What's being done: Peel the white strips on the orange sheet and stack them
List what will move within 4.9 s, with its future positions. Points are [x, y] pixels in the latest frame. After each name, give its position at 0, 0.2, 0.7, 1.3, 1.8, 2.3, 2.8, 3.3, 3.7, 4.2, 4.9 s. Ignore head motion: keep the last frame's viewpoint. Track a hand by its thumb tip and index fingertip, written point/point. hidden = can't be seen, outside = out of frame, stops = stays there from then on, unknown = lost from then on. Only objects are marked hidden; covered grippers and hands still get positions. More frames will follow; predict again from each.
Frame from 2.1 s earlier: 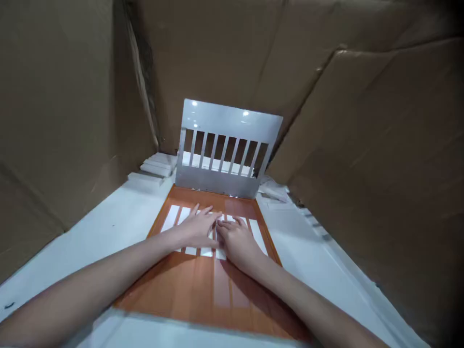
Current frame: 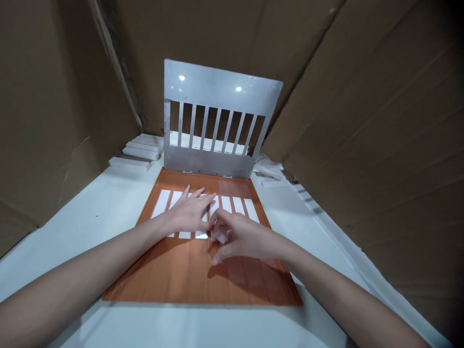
translucent film strip: [218, 228] [216, 228] [216, 222] [217, 220] stops
left hand: [213, 227]/[217, 205] [215, 225]/[217, 203] [219, 228]/[218, 201] [218, 216]/[217, 207] [220, 222]/[218, 205] [221, 226]/[219, 203] [221, 226]/[220, 198] [222, 224]/[220, 199] [221, 225]/[220, 199] [220, 224]/[218, 206] [220, 231]/[218, 204]
right hand: [213, 263]/[212, 231] [217, 251]/[216, 236] [215, 226]/[216, 232] [219, 216]/[216, 219] stops

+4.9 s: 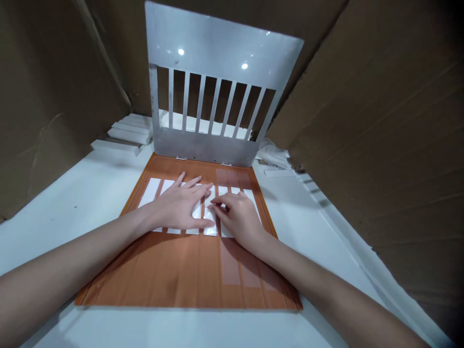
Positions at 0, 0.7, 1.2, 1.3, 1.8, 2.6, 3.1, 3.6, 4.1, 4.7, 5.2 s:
left hand: [214, 225]/[214, 194] [213, 220]/[214, 193] [213, 219]/[213, 194] [214, 218]/[212, 195] [214, 218]/[211, 197] [214, 215]/[215, 190] [214, 209]/[210, 199] [213, 200]/[206, 200] [220, 199]/[212, 184] [220, 183]/[212, 170] [216, 195]/[211, 173]
right hand: [214, 206]/[212, 209] [211, 203]/[210, 206] [209, 204]/[210, 206] [210, 203]/[210, 205] [209, 203]/[210, 205] [209, 203]/[210, 206] [212, 197]/[216, 194] [226, 244]/[217, 250] [219, 244]/[219, 253] [219, 243]/[218, 248] [218, 241]/[217, 246]

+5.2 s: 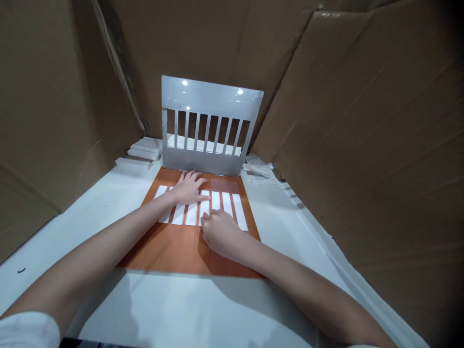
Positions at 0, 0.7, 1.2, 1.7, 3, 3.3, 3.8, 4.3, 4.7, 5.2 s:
left hand: [211, 198]/[207, 182] [214, 203]/[216, 204] [220, 211]/[217, 202] [221, 219]/[218, 201] [220, 217]/[213, 197] [219, 217]/[215, 191] [222, 218]/[219, 193] stops
right hand: [211, 230]/[210, 235] [212, 227]/[207, 229] [222, 179]/[217, 176] [217, 181]/[215, 181] [220, 201]/[214, 201] [221, 205]/[215, 203] [218, 211]/[215, 208] [218, 210]/[214, 207] [218, 210]/[215, 209] [223, 215]/[217, 212]

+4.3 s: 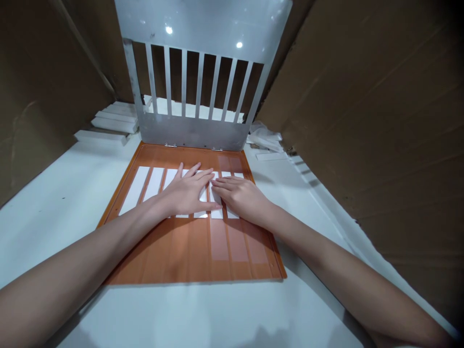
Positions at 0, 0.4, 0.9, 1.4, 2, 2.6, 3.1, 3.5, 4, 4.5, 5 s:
translucent film strip: [216, 195] [216, 195] [217, 195] [216, 195] [215, 194] [216, 195] [216, 195] [216, 195] [217, 207] [217, 207] [217, 201]
right hand: [217, 195]/[212, 190] [217, 195]/[213, 193] [223, 200]/[215, 197] [225, 204]/[216, 207] [223, 192]/[215, 198] [222, 195]/[219, 203] [221, 198]/[217, 202] [225, 198]/[215, 200] [219, 269]/[222, 247] [215, 216]/[217, 220] [218, 210]/[214, 211]

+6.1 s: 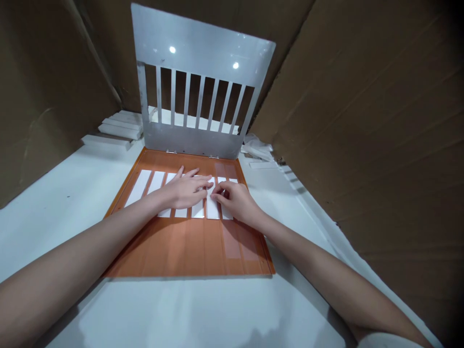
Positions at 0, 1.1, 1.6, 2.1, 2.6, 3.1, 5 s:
left hand: [208, 190]/[214, 187] [216, 206]/[213, 189] [217, 206]/[213, 188] unknown
right hand: [213, 195]/[213, 199] [213, 191]/[214, 196] [212, 192]/[214, 197] [212, 192]/[214, 196] [212, 192]/[215, 195] [220, 196]/[218, 198] [216, 232]/[214, 235]

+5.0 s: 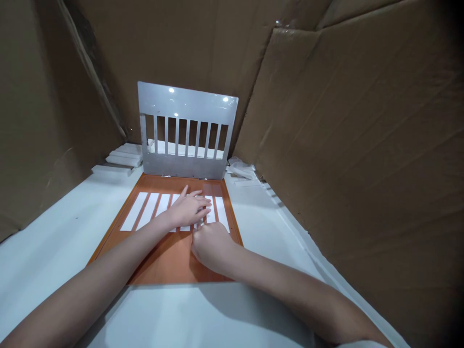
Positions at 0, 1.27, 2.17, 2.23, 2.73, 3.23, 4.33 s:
left hand: [210, 210]/[211, 210] [216, 221]/[209, 208] [215, 221]/[211, 197] stops
right hand: [201, 243]/[200, 247] [213, 194]/[207, 192] [215, 210]/[209, 214] stops

